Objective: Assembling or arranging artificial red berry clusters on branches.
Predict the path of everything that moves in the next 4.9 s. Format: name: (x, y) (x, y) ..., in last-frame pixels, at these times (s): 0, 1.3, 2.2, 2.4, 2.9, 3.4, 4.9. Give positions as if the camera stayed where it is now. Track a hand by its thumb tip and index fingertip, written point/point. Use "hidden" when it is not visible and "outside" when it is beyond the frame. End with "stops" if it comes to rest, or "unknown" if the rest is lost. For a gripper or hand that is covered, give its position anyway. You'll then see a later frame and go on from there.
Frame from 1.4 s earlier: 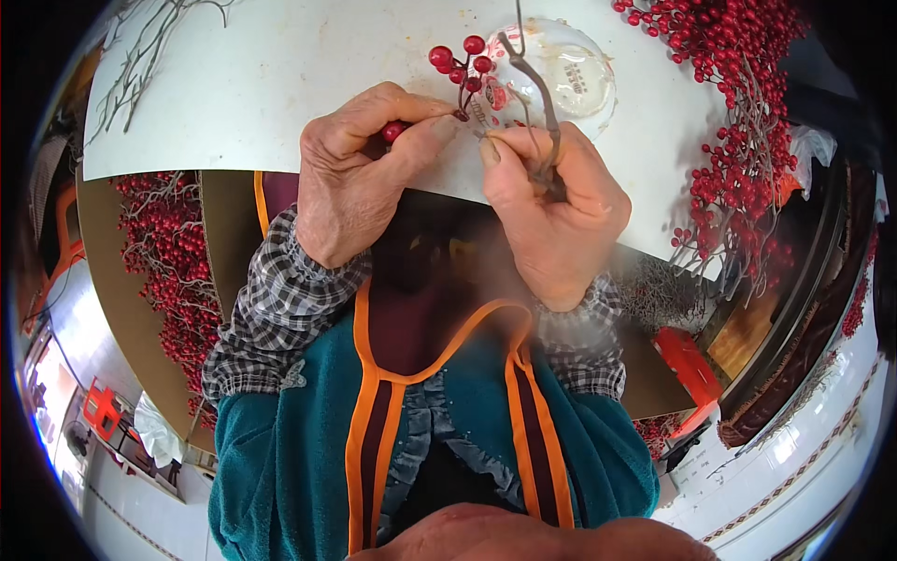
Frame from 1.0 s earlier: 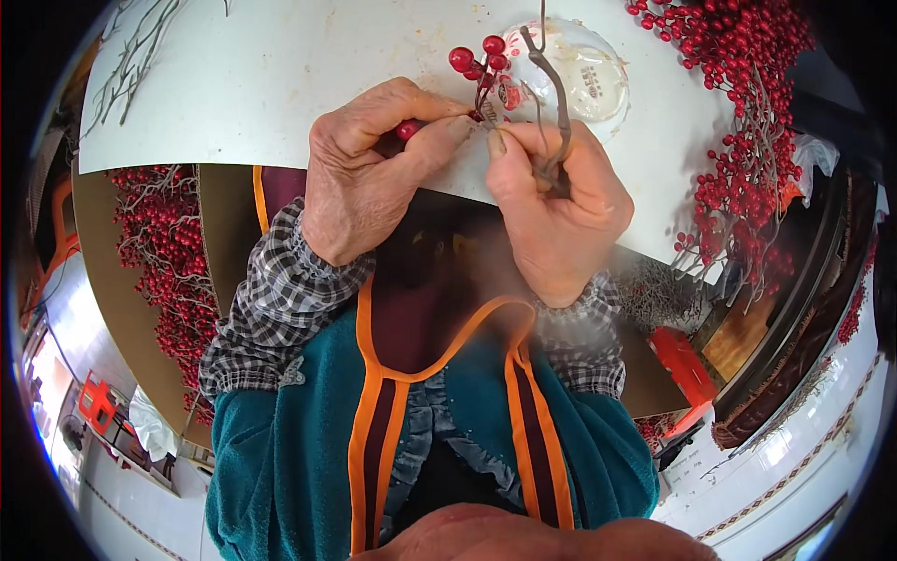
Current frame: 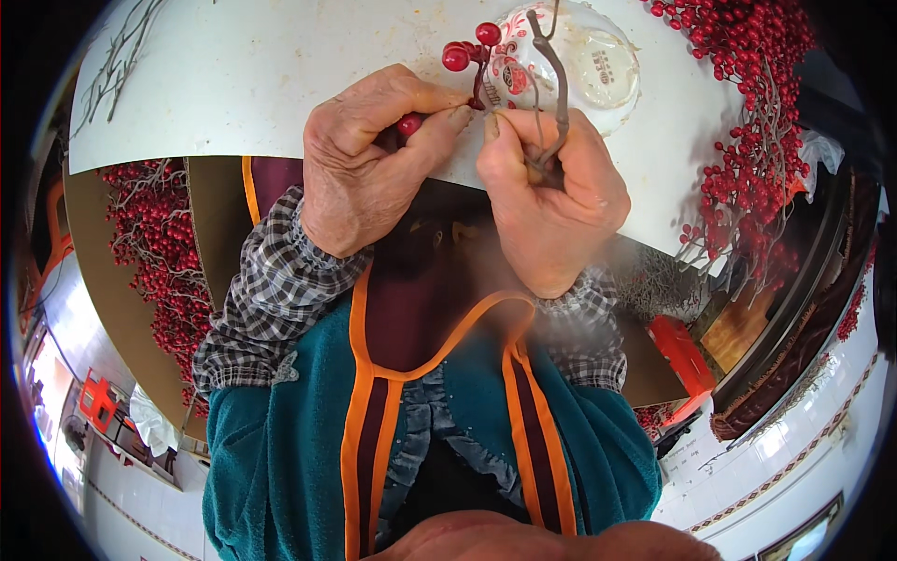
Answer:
brown artificial branch: (556, 70) (716, 123) (679, 102) (662, 95) (664, 94) (582, 77) (549, 83)
red berry cluster: (469, 63) (777, 156) (781, 123) (768, 106) (766, 99) (731, 62) (669, 75)
red berry cluster: hidden hidden (390, 8) (427, 13) (426, 54) (434, 84) (432, 87)
right hand: (491, 131)/(508, 133) (678, 143)/(667, 116) (638, 120)/(654, 96) (614, 112)/(634, 98) (614, 110)/(638, 103) (524, 113)/(538, 88) (479, 114)/(509, 89)

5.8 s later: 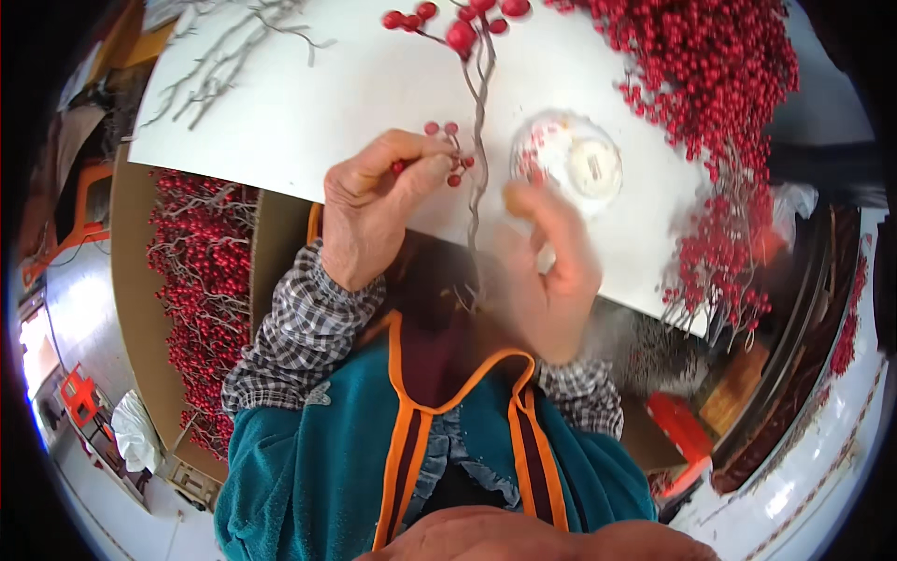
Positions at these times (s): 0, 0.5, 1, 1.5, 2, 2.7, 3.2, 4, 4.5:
brown artificial branch: (479, 147) (574, 84) (712, 134) (680, 126) (623, 116) (405, 146) (406, 140) (579, 118) (574, 122)
red berry cluster: (460, 28) outside (722, 29) outside (538, 7) (329, 118) (288, 105) hidden hidden
red berry cluster: (446, 151) (558, 111) (673, 149) (658, 136) (646, 133) (477, 111) (438, 92) (606, 95) hidden
red berry cluster: hidden hidden outside (424, 55) (411, 51) (444, 177) (445, 168) (427, 141) (462, 151)
left hand: (442, 165)/(449, 156) (434, 22)/(431, 41) outside (403, 77)/(429, 42) (409, 57)/(421, 28) (462, 206)/(468, 168) (429, 152)/(444, 143) (437, 179)/(421, 146) (457, 179)/(438, 164)
right hand: (503, 226)/(523, 188) (558, 217)/(558, 202) (642, 231)/(619, 222) (637, 236)/(615, 225) (614, 221)/(606, 202) (486, 231)/(495, 214) (502, 249)/(524, 212) (588, 227)/(608, 206) (592, 221)/(604, 199)

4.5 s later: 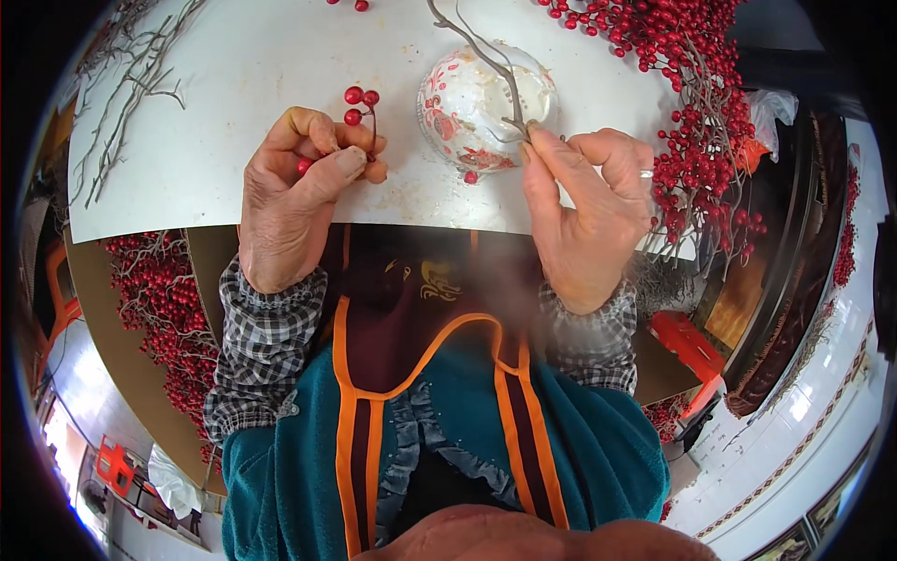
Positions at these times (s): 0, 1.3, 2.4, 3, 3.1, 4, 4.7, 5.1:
brown artificial branch: (479, 50) (379, 68) (406, 66) (408, 84) (402, 83) (403, 81) (399, 89) (397, 88)
red berry cluster: (350, 123) (385, 108) (382, 112) (392, 127) (387, 127) (381, 127) (388, 129) (395, 130)
left hand: (352, 156)/(327, 147) (385, 147)/(365, 140) (400, 146)/(376, 140) (403, 159)/(386, 158) (399, 160)/(381, 158) (391, 158)/(371, 159) (393, 161)/(379, 166) (396, 166)/(379, 170)
right hand: (531, 160)/(536, 132) (454, 177)/(450, 152) (459, 177)/(458, 153) (467, 189)/(460, 162) (464, 191)/(457, 164) (453, 184)/(447, 163) (452, 193)/(444, 167) (446, 192)/(438, 168)

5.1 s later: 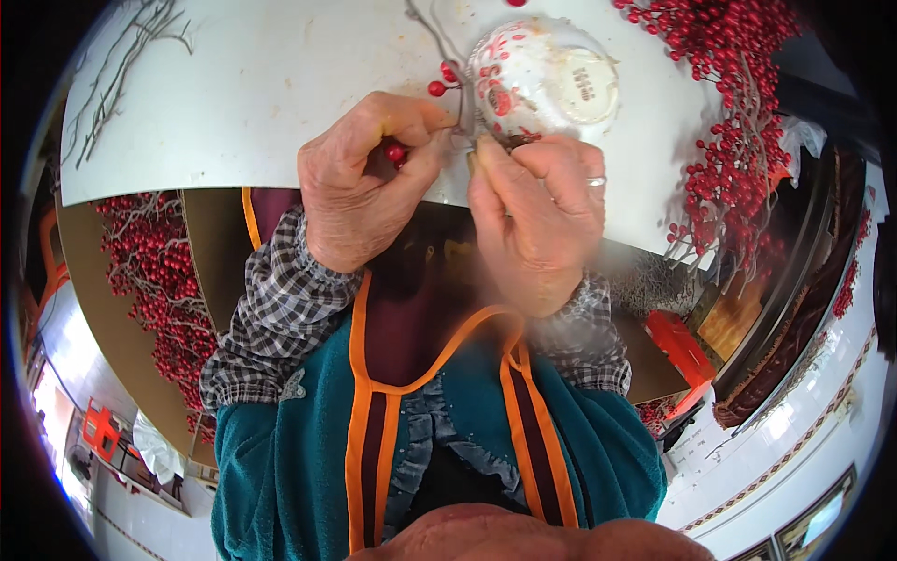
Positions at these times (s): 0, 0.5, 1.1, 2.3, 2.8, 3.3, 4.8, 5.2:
brown artificial branch: (444, 49) (368, 49) (705, 32) (644, 13) outside outside (479, 4) (326, 42)
red berry cluster: hidden outside outside hidden outside outside hidden (160, 50)
red berry cluster: hidden outside (698, 4) outside (478, 5) (453, 4) (437, 8) (309, 69)
red berry cluster: (436, 95) (411, 110) (772, 68) (714, 59) (573, 6) (545, 5) (533, 4) (379, 34)
red berry cluster: hidden hidden hidden (344, 13) (351, 82) (348, 92) (391, 98) (431, 114)
left hand: (431, 136)/(414, 138) (407, 165)/(376, 159) outside (316, 14)/outside (280, 99)/(295, 23) (312, 112)/(360, 68) (385, 86)/(376, 59) (418, 120)/(404, 86)
right hand: (484, 171)/(483, 144) (490, 185)/(510, 143) (704, 137)/(714, 107) (680, 154)/(681, 127) (612, 126)/(625, 92) (598, 120)/(611, 88) (587, 122)/(608, 90) (481, 142)/(489, 104)

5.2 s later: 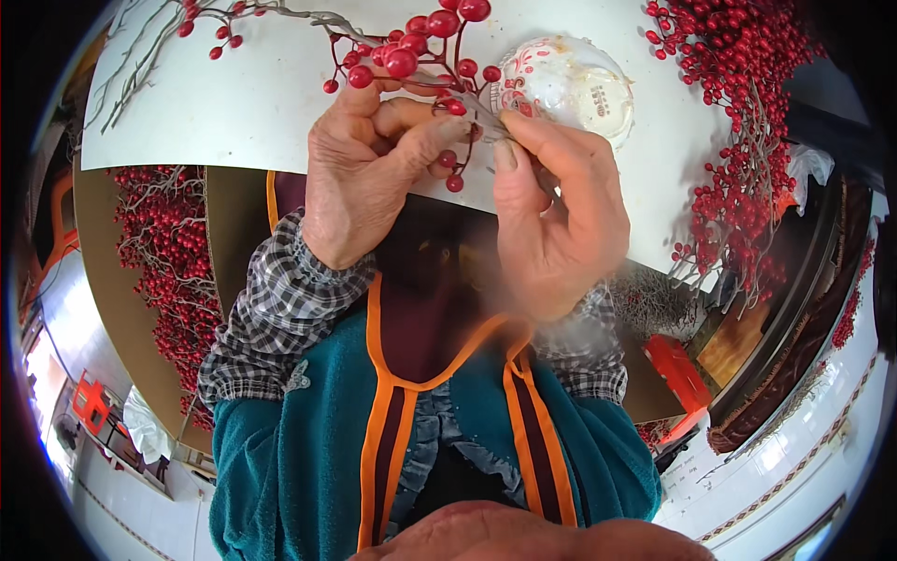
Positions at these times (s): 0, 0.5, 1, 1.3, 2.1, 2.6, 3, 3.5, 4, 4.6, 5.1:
brown artificial branch: (371, 41) (396, 58) (389, 54) (453, 67) (416, 57) (427, 56) (432, 76) (407, 93) (398, 93) stops
red berry cluster: (213, 22) (212, 40) (208, 38) (214, 48) (235, 79) (235, 87) (230, 56) (198, 105) stops
red berry cluster: (353, 63) (350, 58) (358, 58) (362, 50) (399, 42) (407, 31) (374, 46) (339, 54) (337, 52) (330, 46) (330, 39)
red berry cluster: (421, 39) (449, 45) (451, 61) (460, 32) (462, 56) (472, 64) (400, 63) (377, 105) (380, 107) (358, 136) (352, 127)
red berry cluster: (460, 119) (465, 132) (457, 141) (453, 118) (466, 142) (467, 146) (481, 132) (492, 133) (491, 133) (483, 128) (479, 130)
left hand: (447, 124)/(436, 91) (462, 129)/(442, 90) (450, 115)/(440, 93) (445, 106)/(431, 78) (465, 129)/(451, 91) (456, 129)/(447, 94) (468, 137)/(463, 108) (479, 138)/(485, 117) (479, 142)/(464, 87) (473, 149)/(483, 136) (472, 153)/(473, 141)
right hand: (505, 148)/(516, 114) (499, 146)/(514, 109) (494, 169)/(501, 138) (524, 190)/(525, 128) (599, 149)/(612, 122) (605, 131)/(617, 105) (562, 154)/(577, 132) (525, 155)/(543, 138) (524, 162)/(542, 145) (515, 165)/(527, 150) (511, 163)/(521, 140)

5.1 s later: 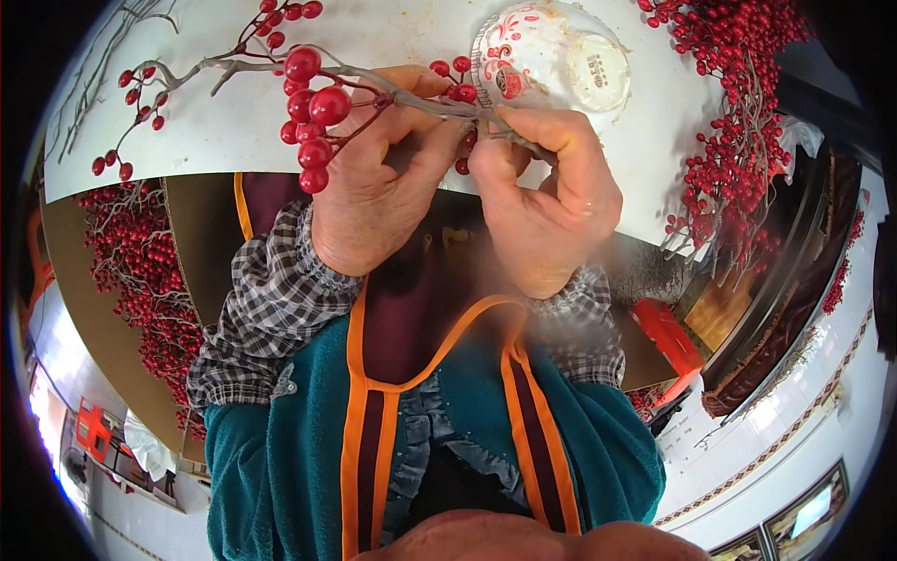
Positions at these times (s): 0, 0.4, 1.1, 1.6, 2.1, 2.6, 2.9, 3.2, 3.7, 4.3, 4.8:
brown artificial branch: (357, 73) (358, 64) (372, 54) (353, 72) (370, 76) (793, 242) (740, 193) hidden hidden hidden hidden
red berry cluster: (133, 119) (129, 106) (142, 80) (134, 109) (130, 83) hidden hidden hidden hidden hidden hidden
red berry cluster: (280, 20) (280, 18) (299, 24) (290, 18) outside hidden hidden hidden hidden hidden hidden
red berry cluster: (313, 115) (308, 113) (333, 60) (305, 110) (286, 70) (769, 239) (703, 201) hidden hidden hidden hidden
red berry cluster: (457, 105) (455, 92) (464, 113) (454, 116) (446, 77) hidden hidden hidden hidden hidden hidden
left hand: (450, 132)/(450, 118) (443, 129)/(445, 119) (465, 144)/(449, 109) (444, 146)/(446, 117) (432, 131)/(425, 81) (419, 140)/(419, 93) (412, 135)/(418, 95) (334, 109)/(331, 69) unknown
right hand: (495, 140)/(506, 115) (488, 133)/(502, 116) (506, 139)/(526, 128) (487, 147)/(507, 128) (493, 153)/(511, 131) (775, 299)/(779, 273) (729, 259)/(716, 252) (749, 320)/(761, 309) (608, 167)/(626, 136) (442, 181)/(442, 148) (354, 100)/(361, 51)

